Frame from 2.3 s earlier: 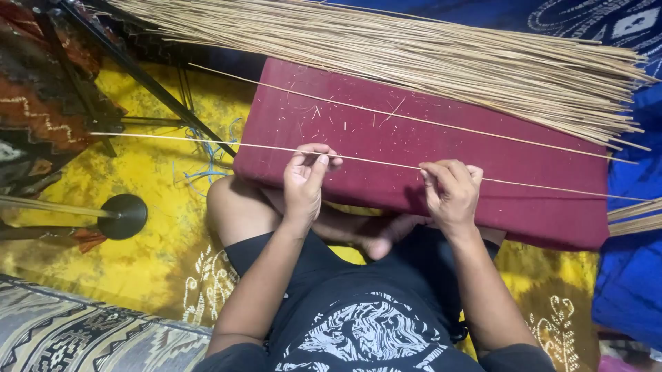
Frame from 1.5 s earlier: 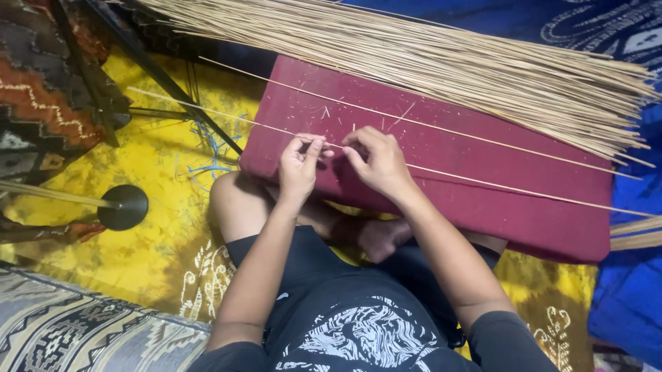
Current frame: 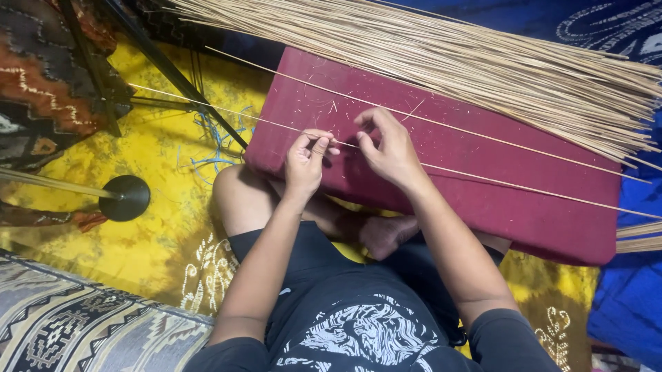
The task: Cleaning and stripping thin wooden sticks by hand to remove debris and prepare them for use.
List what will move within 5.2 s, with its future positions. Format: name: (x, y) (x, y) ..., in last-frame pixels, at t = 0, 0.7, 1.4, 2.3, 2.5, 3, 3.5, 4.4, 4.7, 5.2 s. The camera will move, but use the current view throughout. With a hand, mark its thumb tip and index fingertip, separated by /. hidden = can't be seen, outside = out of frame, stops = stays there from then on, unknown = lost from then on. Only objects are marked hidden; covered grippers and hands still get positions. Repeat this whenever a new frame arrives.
left hand: (325, 138)/(333, 139) (320, 135)/(329, 135) (341, 142)/(346, 136) (339, 142)/(342, 137) (339, 142)/(341, 136) (341, 142)/(345, 136) (318, 128)/(331, 134) (310, 121)/(316, 124) stops
right hand: (360, 136)/(356, 123) (365, 148)/(361, 149) (364, 145)/(359, 144) (361, 141)/(361, 147) (361, 142)/(361, 146) (364, 144)/(365, 149) (370, 138)/(369, 140) (362, 144)/(359, 145) (339, 140)/(335, 133) (340, 139)/(336, 136)

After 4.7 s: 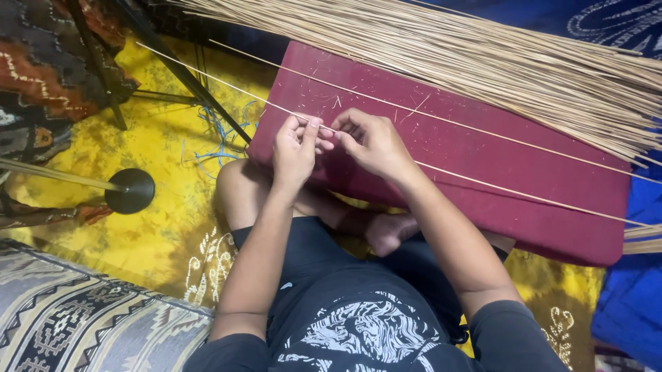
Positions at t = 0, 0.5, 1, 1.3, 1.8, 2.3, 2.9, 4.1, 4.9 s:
left hand: (314, 119)/(319, 124) (314, 120)/(320, 124) (316, 122)/(321, 127) (322, 122)/(327, 128) (314, 122)/(322, 126) (324, 129)/(330, 125) (329, 134)/(331, 130) stops
right hand: (341, 137)/(337, 130) (342, 136)/(338, 133) (340, 140)/(337, 132) (341, 137)/(339, 134) (362, 120)/(360, 130) (349, 136)/(345, 138) (346, 140)/(342, 140) (344, 139)/(343, 139) (341, 137)/(342, 138)

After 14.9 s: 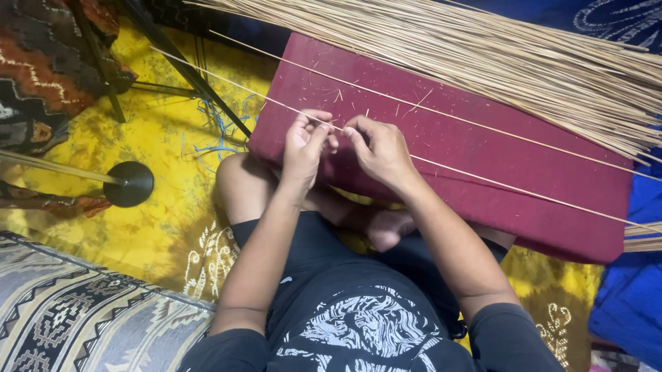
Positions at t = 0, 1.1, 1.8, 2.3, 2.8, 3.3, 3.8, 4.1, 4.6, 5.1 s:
thin wooden stick: (414, 157) (428, 153) (427, 155) (423, 156) (413, 158) (408, 159) (408, 164) stops
left hand: (327, 124)/(328, 116) (324, 143)/(323, 142) (326, 145)/(324, 148) (314, 124)/(317, 128) (296, 137)/(302, 138) (288, 125)/(294, 129) (298, 125)/(304, 134) (304, 127)/(309, 135) (299, 127)/(308, 133) (296, 129)/(303, 135)
right hand: (349, 133)/(343, 135) (347, 142)/(351, 149) (345, 144)/(349, 152) (345, 141)/(348, 148) (344, 138)/(341, 139) (336, 142)/(333, 140) (324, 140)/(321, 135) (327, 140)/(325, 138) (329, 137)/(325, 134) (324, 143)/(320, 140)

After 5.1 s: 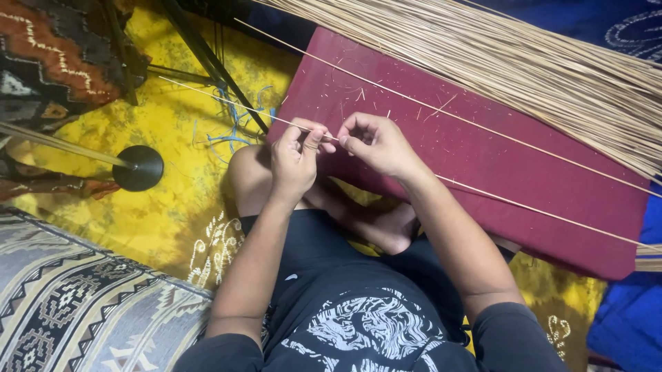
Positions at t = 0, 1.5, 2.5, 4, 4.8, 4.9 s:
thin wooden stick: (431, 174) (439, 171) (448, 168) (416, 167) (382, 153) (374, 149)
left hand: (319, 129)/(326, 135) (292, 122)/(307, 121) (295, 122)/(301, 122) (231, 96)/(242, 96) (240, 113)/(255, 107) (238, 113)/(251, 106)
right hand: (344, 144)/(341, 141) (339, 143)/(336, 137) (319, 130)/(316, 130) (420, 166)/(413, 168) (427, 163)/(423, 164) (427, 164)/(423, 164)

